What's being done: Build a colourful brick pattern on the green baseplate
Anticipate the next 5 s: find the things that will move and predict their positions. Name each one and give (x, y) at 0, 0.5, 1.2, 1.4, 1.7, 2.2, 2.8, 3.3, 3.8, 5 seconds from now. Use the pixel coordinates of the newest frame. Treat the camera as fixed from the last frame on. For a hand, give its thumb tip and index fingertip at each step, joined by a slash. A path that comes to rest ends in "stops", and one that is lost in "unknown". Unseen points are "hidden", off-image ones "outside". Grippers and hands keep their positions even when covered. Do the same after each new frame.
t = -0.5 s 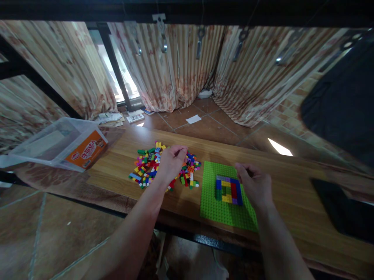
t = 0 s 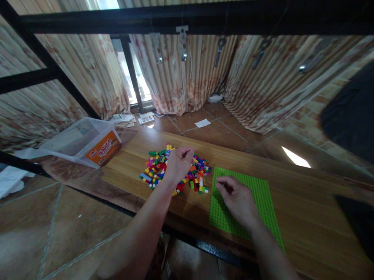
small orange brick: (200, 174) (216, 177) (244, 181) (244, 187) (243, 189) (244, 189) (238, 199) (235, 200) stops
left hand: (193, 152)/(196, 154) (198, 157)/(200, 157) (220, 179)/(224, 178) (223, 182)/(227, 181) (224, 188)/(228, 186) (225, 192)/(228, 193) (221, 191)/(226, 193) (226, 197)/(230, 198) (230, 199)/(229, 201) (236, 198)/(237, 200)
right hand: (218, 184)/(215, 183) (200, 176)/(194, 171) (247, 183)/(245, 179) (244, 189)/(244, 186) (243, 191)/(242, 189) (245, 189)/(242, 190) (236, 198)/(229, 190) (237, 198)/(226, 188) (238, 199)/(228, 188) (255, 191)/(249, 185)

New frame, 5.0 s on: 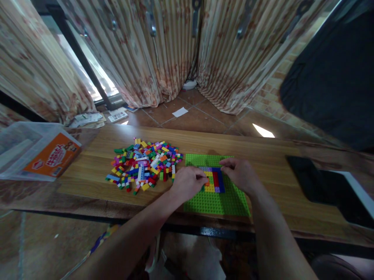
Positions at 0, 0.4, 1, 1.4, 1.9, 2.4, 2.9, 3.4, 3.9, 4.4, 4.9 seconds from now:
small orange brick: (207, 183) (208, 184) (207, 183) (208, 183) (208, 183) (209, 184) (209, 182) (208, 183) (209, 183) (201, 166) (204, 167)
left hand: (206, 180)/(208, 181) (206, 180)/(207, 183) (208, 186)/(209, 183) (210, 188)/(208, 182) (209, 187)/(210, 185) (209, 187)/(210, 185) (209, 186)/(210, 185) (209, 188)/(209, 183) (210, 188)/(210, 186) (205, 170)/(203, 165) (207, 169)/(206, 169)
right hand: (224, 169)/(219, 165) (222, 167)/(218, 164) (221, 166)/(215, 164) (222, 166)/(214, 164) (222, 166)/(215, 164) (221, 166)/(215, 164) (221, 166)/(214, 164) (221, 165)/(213, 164) (220, 165)/(213, 165) (214, 167)/(210, 163) (206, 166)/(206, 161)

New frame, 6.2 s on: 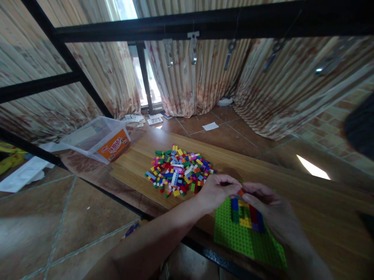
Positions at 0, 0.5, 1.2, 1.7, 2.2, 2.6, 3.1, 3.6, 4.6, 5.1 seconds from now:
small orange brick: (241, 193) (241, 193) (243, 212) (242, 211) (241, 211) (243, 210) (243, 209) stops
left hand: (246, 189)/(242, 190) (244, 194)/(242, 189) (232, 203)/(236, 202) (232, 207)/(236, 202) (239, 210)/(235, 202) (240, 209)/(235, 202) (239, 210)/(234, 199) (240, 209)/(238, 200) (175, 143)/(176, 142) (170, 141)/(170, 142)
right hand: (242, 195)/(242, 186) (241, 198)/(238, 190) (241, 217)/(242, 213) (244, 216)/(240, 213) (245, 214)/(239, 210) (246, 213)/(246, 213) (247, 214)/(245, 212) (250, 200)/(251, 204) (182, 197)/(180, 200) (169, 201)/(166, 201)

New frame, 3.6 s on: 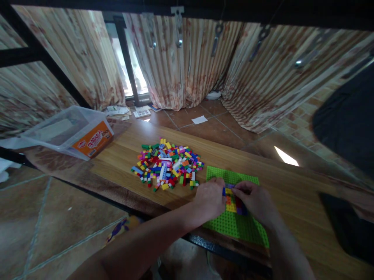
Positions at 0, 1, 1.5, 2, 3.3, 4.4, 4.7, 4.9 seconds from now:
left hand: (225, 197)/(223, 189) (161, 137)/(162, 136) (156, 134)/(156, 135) (136, 148)/(138, 147) (174, 156)/(176, 158) (165, 165)/(177, 164) (169, 160)/(176, 159) (174, 160)/(179, 159)
right hand: (233, 188)/(234, 192) (170, 191)/(167, 193) (157, 195)/(154, 195) (158, 191)/(155, 194) (213, 171)/(210, 170) (198, 169)/(197, 166) (200, 170)/(198, 169) (202, 171)/(198, 168)

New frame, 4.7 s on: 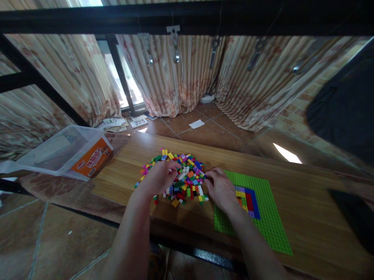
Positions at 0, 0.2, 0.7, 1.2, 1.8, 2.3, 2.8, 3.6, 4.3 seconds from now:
thin magenta brick: hidden hidden hidden hidden hidden (192, 170) (202, 173) (198, 171) (207, 173)
left hand: (175, 172)/(182, 170) (180, 172)/(184, 170) (180, 171)/(185, 168) (199, 172)/(202, 175) (205, 176)/(204, 180) (198, 174)/(200, 176) (205, 176)/(206, 177) (200, 176)/(204, 174) (211, 178)/(210, 178)
right hand: (207, 179)/(204, 178) (209, 180)/(204, 177) (205, 179)/(204, 179) (205, 177)/(202, 171) (205, 175)/(204, 181) (206, 180)/(204, 183) (206, 173)/(204, 176) (204, 183)/(202, 187) (207, 175)/(206, 177)

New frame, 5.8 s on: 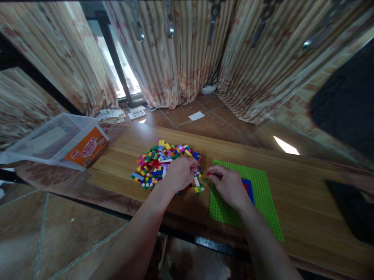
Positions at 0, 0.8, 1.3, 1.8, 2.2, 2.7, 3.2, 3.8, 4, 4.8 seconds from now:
thin magenta brick: (196, 169) (199, 166) (201, 164) (205, 164) (205, 164) (205, 164) (205, 164) (205, 164) (205, 164) hidden
small green brick: hidden hidden (237, 178) (235, 189) (237, 190) (240, 190) (236, 186) hidden hidden (237, 185)
left hand: (191, 169)/(198, 169) (192, 165)/(197, 163) (199, 166)/(202, 168) (220, 185)/(221, 187) (222, 187)/(225, 189) (223, 188)/(227, 188) (222, 189)/(227, 188) (223, 192)/(231, 191) (225, 192)/(230, 192) (207, 164)/(212, 162)
right hand: (211, 175)/(205, 172) (202, 179)/(197, 185) (242, 181)/(236, 179) (236, 188)/(228, 181) (246, 182)/(240, 177) (247, 187)/(237, 188) (245, 188)/(234, 189) (246, 188)/(234, 188) (245, 188)/(233, 189) (242, 177)/(235, 176)

